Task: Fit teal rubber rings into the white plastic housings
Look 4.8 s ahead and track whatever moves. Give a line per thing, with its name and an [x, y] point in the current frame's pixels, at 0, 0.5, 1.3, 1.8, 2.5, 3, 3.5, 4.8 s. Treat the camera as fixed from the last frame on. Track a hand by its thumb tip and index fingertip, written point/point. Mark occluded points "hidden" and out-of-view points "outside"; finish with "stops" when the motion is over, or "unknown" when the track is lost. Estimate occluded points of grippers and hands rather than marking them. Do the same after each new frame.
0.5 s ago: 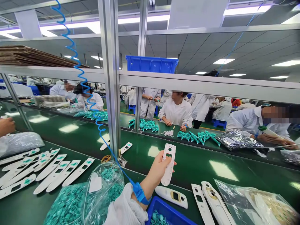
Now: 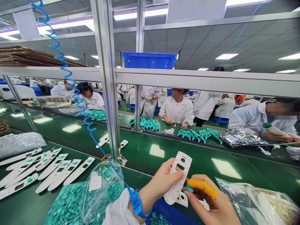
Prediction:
white plastic housing: [178, 178] hidden [202, 174] [207, 177] [205, 200] [194, 190] [200, 192] [111, 143]
white plastic housing: outside outside outside outside outside outside outside [169, 168]
teal rubber ring: [190, 188] [190, 188] [190, 188] [190, 183] [183, 181] [187, 179] [184, 182] [140, 150]
left hand: [187, 172]/[180, 171] [191, 184]/[182, 168] [192, 184]/[184, 171] [190, 184]/[186, 166] [192, 183]/[193, 182] [187, 180]/[190, 180] [189, 185]/[188, 179] [171, 171]/[174, 168]

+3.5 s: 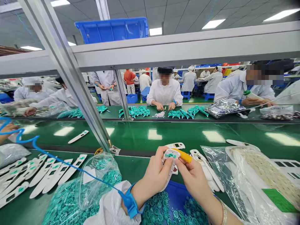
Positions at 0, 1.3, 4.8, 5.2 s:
white plastic housing: [170, 162] [85, 135] stops
white plastic housing: [175, 146] [163, 147] [172, 160] [172, 160]
teal rubber ring: [171, 155] [131, 137] hidden hidden
left hand: [172, 157]/[172, 152] [163, 149]/[166, 146] [170, 157]/[170, 154] [169, 157]/[171, 154]
right hand: [174, 158]/[167, 155] [162, 197]/[159, 200] unknown

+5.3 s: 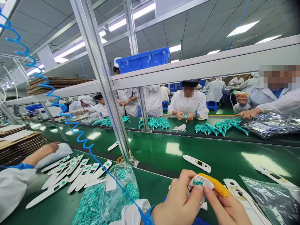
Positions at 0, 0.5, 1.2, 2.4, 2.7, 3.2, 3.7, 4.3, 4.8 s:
white plastic housing: [199, 191] [200, 195] [202, 195] [107, 146] stops
white plastic housing: [197, 163] [197, 163] [197, 163] [165, 159] [164, 155] [185, 189] [195, 210] [192, 209] [196, 223]
teal rubber ring: [198, 182] [201, 184] [203, 186] [147, 154] [147, 154] [147, 154] [147, 154] [147, 154] hidden
left hand: [197, 186]/[198, 181] [197, 186]/[197, 180] [199, 188]/[199, 182] [165, 154]/[164, 150] [169, 152]/[169, 150] [190, 167]/[197, 173] [207, 196]/[217, 200] [203, 194]/[218, 197] [205, 194]/[220, 202]
right hand: [202, 188]/[194, 180] [205, 192]/[196, 180] [205, 191]/[194, 187] outside outside [198, 195]/[197, 191] [204, 193]/[213, 189] [203, 196]/[210, 191] [204, 195]/[211, 187]

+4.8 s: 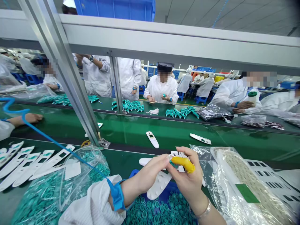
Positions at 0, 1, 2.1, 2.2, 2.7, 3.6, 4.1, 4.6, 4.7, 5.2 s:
white plastic housing: [161, 179] [165, 160] [151, 136] [148, 136] [113, 138] stops
white plastic housing: [152, 139] [152, 139] [152, 139] [152, 139] [126, 129] [113, 147] [131, 152] [137, 172] [139, 172] [136, 162]
white plastic housing: [200, 139] [200, 139] [200, 139] [200, 139] [164, 137] [135, 164] stops
teal rubber ring: [170, 161] [167, 156] hidden hidden [113, 135] stops
teal rubber ring: hidden hidden hidden hidden hidden hidden [155, 169] [165, 148] [164, 149] [161, 145]
left hand: [169, 158]/[178, 162] [167, 157]/[168, 155] [153, 127]/[151, 125] [150, 127]/[146, 125] [132, 126]/[130, 124] [139, 133]/[141, 128] [152, 143]/[157, 137] [167, 156]/[172, 151] [168, 154]/[172, 149] [162, 148]/[165, 144]
right hand: [168, 159]/[174, 153] [170, 158]/[163, 154] [160, 161]/[158, 147] [161, 155]/[157, 144] [167, 140]/[168, 137] [152, 190]/[149, 193] [154, 171]/[156, 169] [166, 145]/[172, 139] [169, 145]/[170, 137] [166, 151]/[167, 143]

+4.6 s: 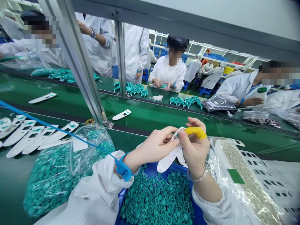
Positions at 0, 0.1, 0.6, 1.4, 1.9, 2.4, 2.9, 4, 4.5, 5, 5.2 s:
white plastic housing: [171, 151] [172, 150] [169, 139] [169, 143] [172, 135] [171, 133] [140, 116] [113, 112] stops
white plastic housing: [145, 144] [145, 144] [145, 144] [145, 144] [145, 144] [145, 144] [145, 144] [166, 147] [170, 156] [171, 141] [172, 140]
teal rubber ring: [179, 133] [177, 133] [174, 130] [173, 130] [174, 131] [172, 130] hidden [115, 112] stops
left hand: [180, 140]/[183, 136] [181, 138]/[183, 134] [175, 132]/[177, 129] [174, 133]/[175, 132] [171, 132]/[175, 125] [168, 128]/[167, 128] [145, 114]/[142, 111] [171, 139]/[177, 129] [175, 146]/[183, 136] [174, 138]/[179, 133] [172, 137]/[177, 132]
right hand: [179, 130]/[185, 124] [181, 130]/[182, 123] [177, 135]/[180, 128] [175, 137]/[177, 128] [174, 134]/[175, 124] [172, 133]/[172, 124] [163, 136]/[160, 128] [178, 140]/[178, 136] [176, 141]/[181, 134] [176, 139]/[176, 130] [177, 141]/[175, 137]

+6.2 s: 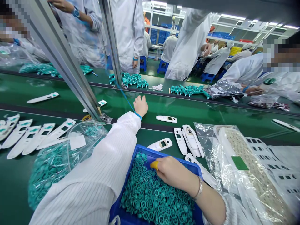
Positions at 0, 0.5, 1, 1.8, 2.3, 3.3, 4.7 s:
white plastic housing: [140, 106] [133, 109] stops
white plastic housing: [166, 119] [164, 118] [157, 106] [170, 129] [173, 134] [168, 146] [172, 141]
teal rubber ring: [145, 104] [134, 106] [134, 106] [134, 106] [134, 106] [134, 106] hidden
teal rubber ring: hidden hidden [173, 148] [181, 126] [177, 124] [177, 128] [177, 129]
left hand: [149, 104]/[147, 98] [163, 120]/[164, 117] [161, 111]/[161, 110] [183, 130]/[181, 121] [180, 126]/[184, 127] [182, 132]/[187, 131] [178, 129]/[181, 126]
right hand: [158, 168]/[155, 172] [156, 175]/[155, 175] [172, 152]/[167, 147] [185, 127]/[184, 126] [183, 126]/[186, 118] [182, 132]/[181, 124] [182, 130]/[177, 128]

